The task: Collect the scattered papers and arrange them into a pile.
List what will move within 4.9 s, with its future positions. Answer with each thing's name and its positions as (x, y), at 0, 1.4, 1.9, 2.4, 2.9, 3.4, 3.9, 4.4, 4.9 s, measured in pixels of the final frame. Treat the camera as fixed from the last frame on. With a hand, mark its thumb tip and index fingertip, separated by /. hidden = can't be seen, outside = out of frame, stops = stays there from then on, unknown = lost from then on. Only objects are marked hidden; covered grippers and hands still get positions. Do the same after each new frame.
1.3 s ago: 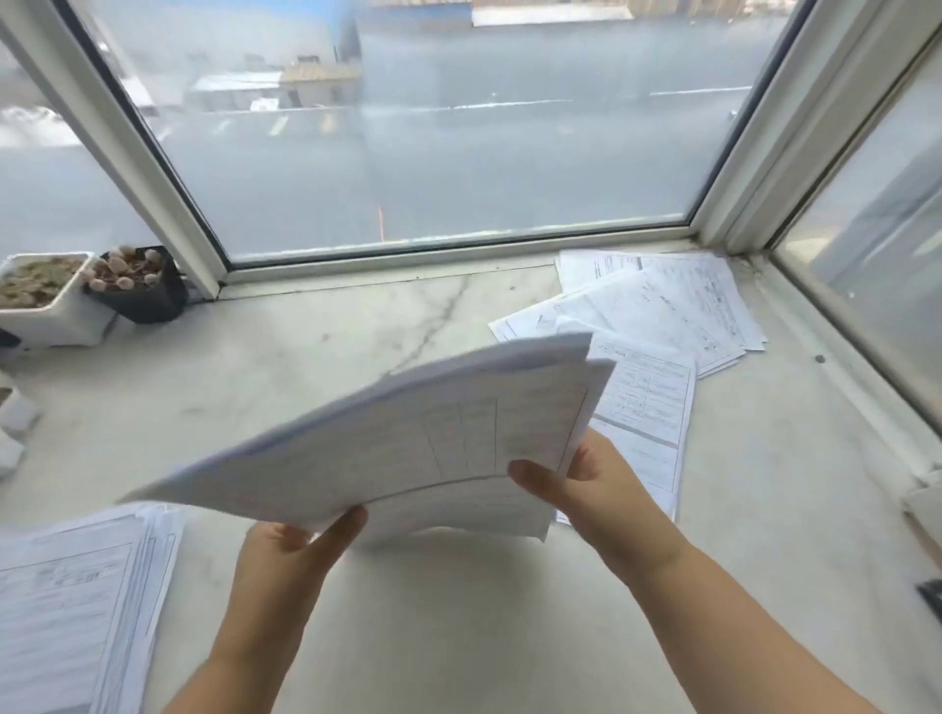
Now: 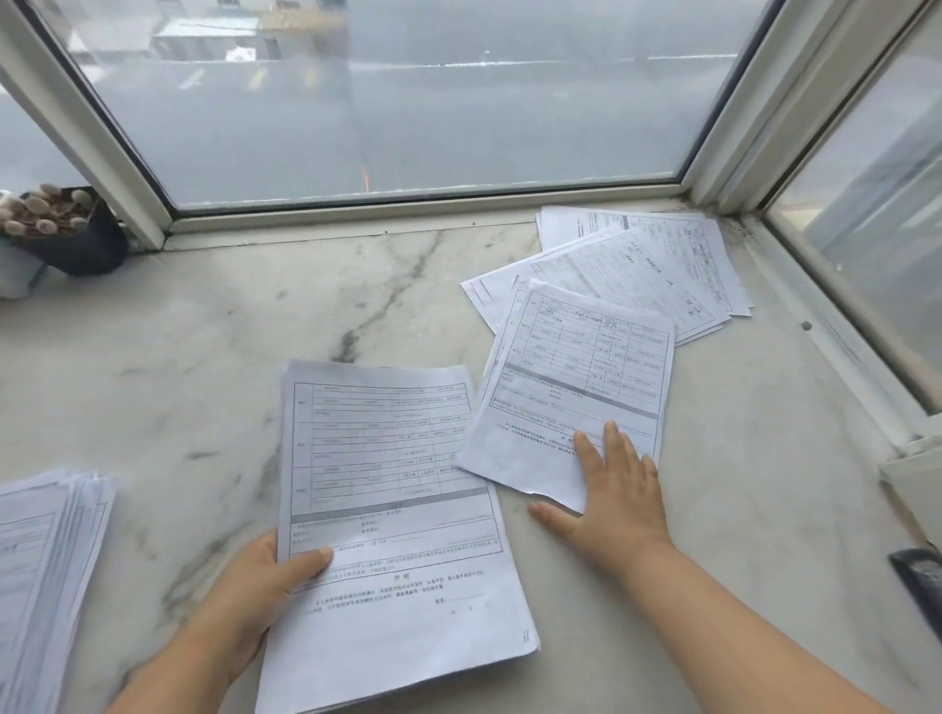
printed forms with blank tables: (395, 523) (416, 520) (418, 507) hidden hidden hidden hidden hidden hidden
signed printed forms with tables: (574, 387) (419, 473) (419, 465) (418, 480) hidden hidden hidden hidden hidden
faintly printed lined forms: (603, 287) (603, 287) (601, 286) (411, 491) (447, 439) (458, 402) (457, 398) (456, 391) hidden
printed forms with dark band: (662, 250) (662, 250) (662, 250) (662, 250) (662, 250) (662, 250) (643, 239) (633, 244) (382, 417)
left hand: (341, 565)/(344, 535) (357, 541)/(368, 520) (356, 535)/(365, 514) (332, 485)/(364, 492) (389, 507)/(374, 489) (376, 496)/(374, 486) (376, 494)/(376, 484) (390, 490)/(382, 481) (362, 474)/(374, 483)
right hand: (528, 497)/(580, 425) (469, 533)/(470, 460) (613, 354)/(592, 332) (481, 542)/(465, 527) (557, 458)/(527, 406) (579, 309)/(632, 269) (582, 297)/(628, 283) (601, 283)/(583, 285) (489, 504)/(459, 485)

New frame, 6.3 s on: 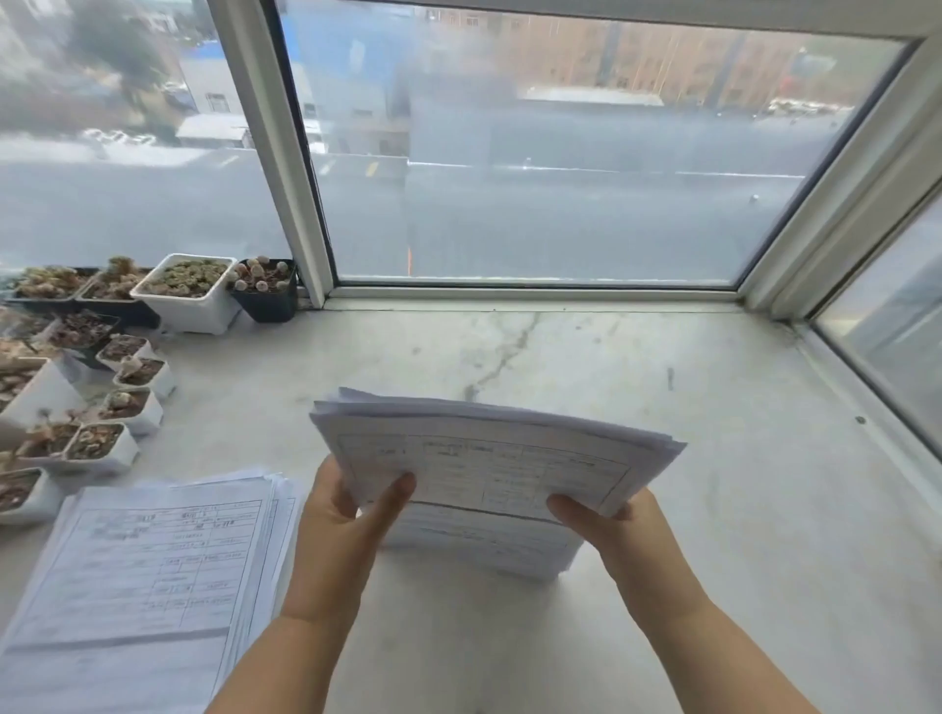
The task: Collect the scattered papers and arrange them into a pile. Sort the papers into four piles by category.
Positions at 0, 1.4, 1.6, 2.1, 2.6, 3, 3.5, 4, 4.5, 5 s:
printed forms with dark band: (486, 486) (82, 698) (81, 693) outside (228, 641) (291, 673) outside outside outside outside
thick stack of printed forms: (155, 611) (155, 611) (155, 611) (237, 706) (293, 558) (334, 598) (300, 706) outside stops
left hand: (423, 477)/(392, 446) outside/(8, 684) outside/(30, 670) outside/(108, 709) (172, 680)/(180, 621) (191, 698)/(164, 612) (196, 670)/(183, 650) outside outside outside
right hand: (556, 509)/(547, 466) (214, 669)/(257, 622) (206, 657)/(240, 646) outside/(263, 678) (354, 671)/(367, 575) (386, 691)/(414, 600) (386, 662)/(395, 616) outside outside outside

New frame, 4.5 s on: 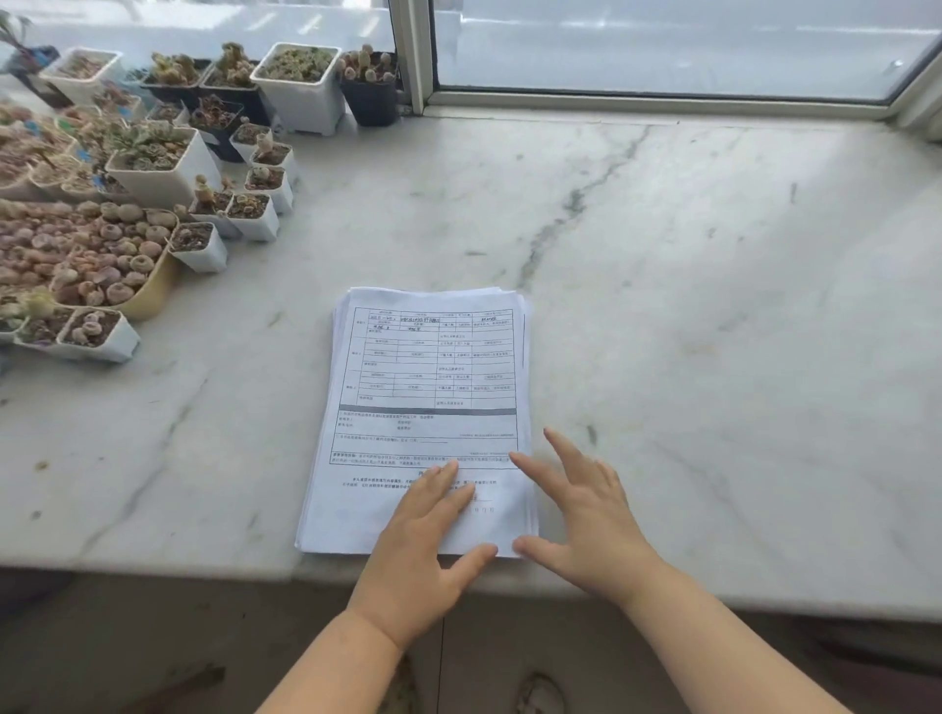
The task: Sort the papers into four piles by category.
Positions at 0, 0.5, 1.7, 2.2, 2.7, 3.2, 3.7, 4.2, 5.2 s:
printed forms with dark band: (425, 415) (425, 416) (423, 417) (427, 417) (629, 243) (594, 233) (583, 226) stops
left hand: (500, 554)/(480, 479) (449, 493)/(472, 478) (437, 506)/(468, 490) (483, 555)/(480, 494) (454, 472)/(464, 426) (413, 517)/(417, 485) (459, 472)/(459, 416) (492, 553)/(483, 502) (441, 491)/(447, 504)
right hand: (510, 543)/(503, 454) (509, 524)/(509, 471) (503, 471)/(519, 454) (518, 492)/(488, 470) (705, 318)/(685, 291) (668, 276)/(664, 266) (537, 450)/(540, 425) (514, 533)/(502, 456) (507, 517)/(510, 447)

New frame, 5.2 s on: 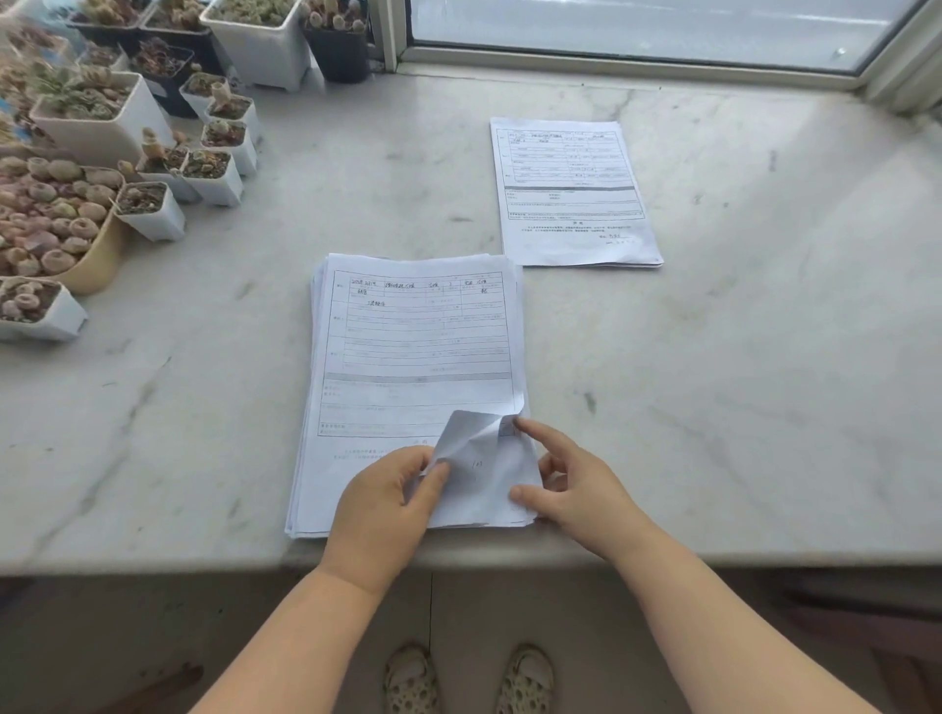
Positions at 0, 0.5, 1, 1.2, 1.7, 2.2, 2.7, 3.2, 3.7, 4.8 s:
faintly printed lined forms: (417, 383) (417, 383) (430, 378) (568, 380) (777, 405) (790, 412) stops
left hand: (444, 464)/(449, 479) (444, 477)/(449, 489) (436, 476)/(448, 463) (446, 477)/(453, 447) (461, 502)/(468, 467) (472, 501)/(474, 472) (506, 532)/(497, 484) (486, 506)/(486, 487) (479, 498)/(464, 496) (495, 540)/(491, 483)
right hand: (511, 489)/(512, 416) (499, 445)/(535, 404) (538, 458)/(516, 455) (689, 469)/(668, 460) (907, 495)/(886, 481) (919, 485)/outside (520, 494)/(521, 445) (520, 494)/(515, 434) (511, 475)/(521, 434) (512, 480)/(507, 492)

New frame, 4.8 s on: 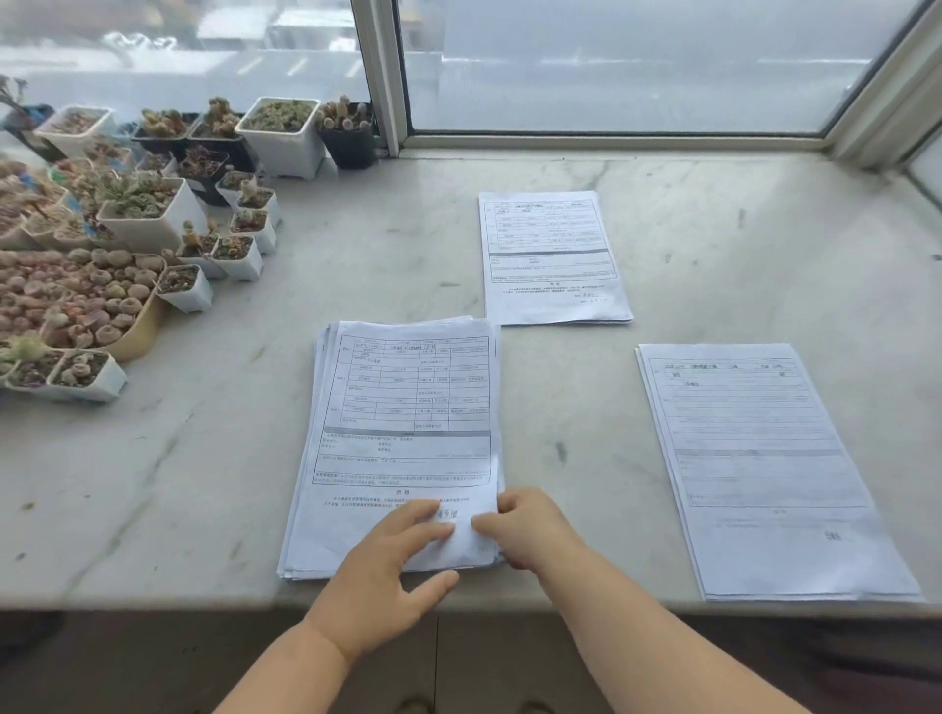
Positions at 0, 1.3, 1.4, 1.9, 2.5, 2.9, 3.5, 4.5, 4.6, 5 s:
signed printed forms with tables: (402, 439) (516, 232) (513, 238) (503, 249) stops
left hand: (456, 581)/(460, 528) (476, 256)/(480, 256) (466, 277)/(469, 267) (452, 285)/(454, 276) (436, 413)/(446, 398) (474, 558)/(468, 518) (451, 546)/(451, 537) (430, 520)/(432, 521) (430, 516)/(433, 514) (430, 537)/(428, 535)
right hand: (481, 525)/(475, 536) (581, 276)/(580, 295) (588, 279)/(581, 288) (601, 325)/(591, 311) (513, 449)/(513, 438) (494, 545)/(495, 466) (483, 538)/(493, 498) (484, 537)/(474, 500) (484, 538)/(472, 499) (474, 514)/(488, 482)

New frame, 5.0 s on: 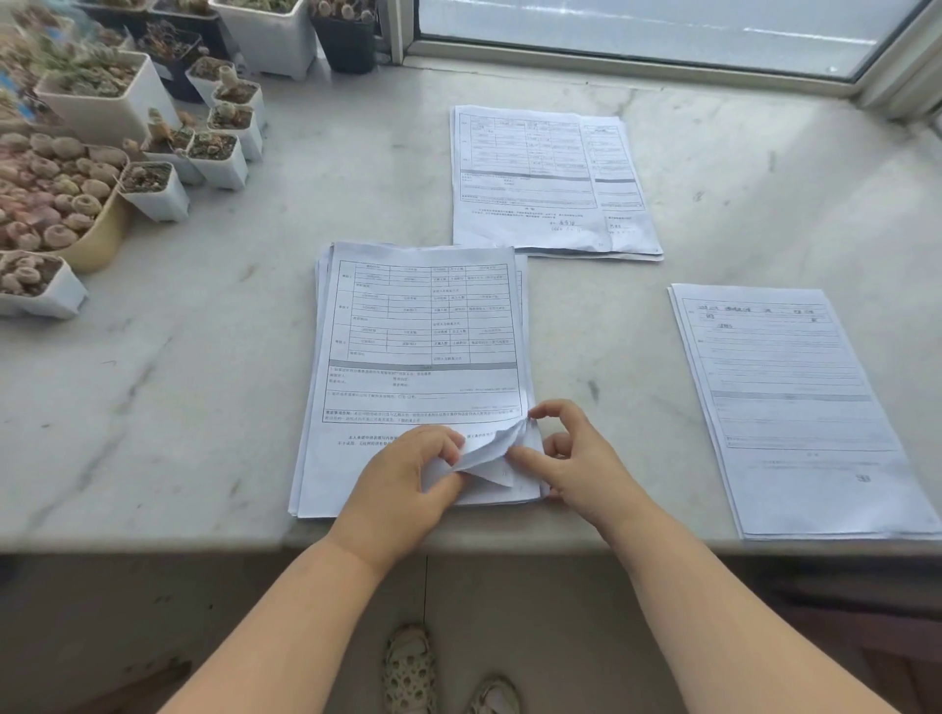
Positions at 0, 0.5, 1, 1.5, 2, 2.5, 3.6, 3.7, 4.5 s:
printed forms with blank tables: (421, 371) (423, 373) (715, 187) (812, 180) (679, 205) (655, 195) (664, 183) stops
printed forms with dark band: (615, 183) (615, 183) (615, 183) (615, 183) (586, 171) (625, 175) stops
left hand: (463, 475)/(459, 473) (452, 440)/(477, 480) (556, 231)/(534, 182) (638, 252)/(595, 204) (569, 235)/(571, 198) (606, 246)/(600, 209) (494, 496)/(480, 470) (498, 501)/(484, 469) (473, 492)/(468, 469)
right hand: (508, 452)/(523, 419) (507, 426)/(503, 445) (745, 292)/(745, 268) (885, 235)/(870, 226) (753, 247)/(734, 241) (696, 237)/(679, 232) (529, 478)/(533, 419) (531, 477)/(525, 409) (508, 456)/(523, 406)

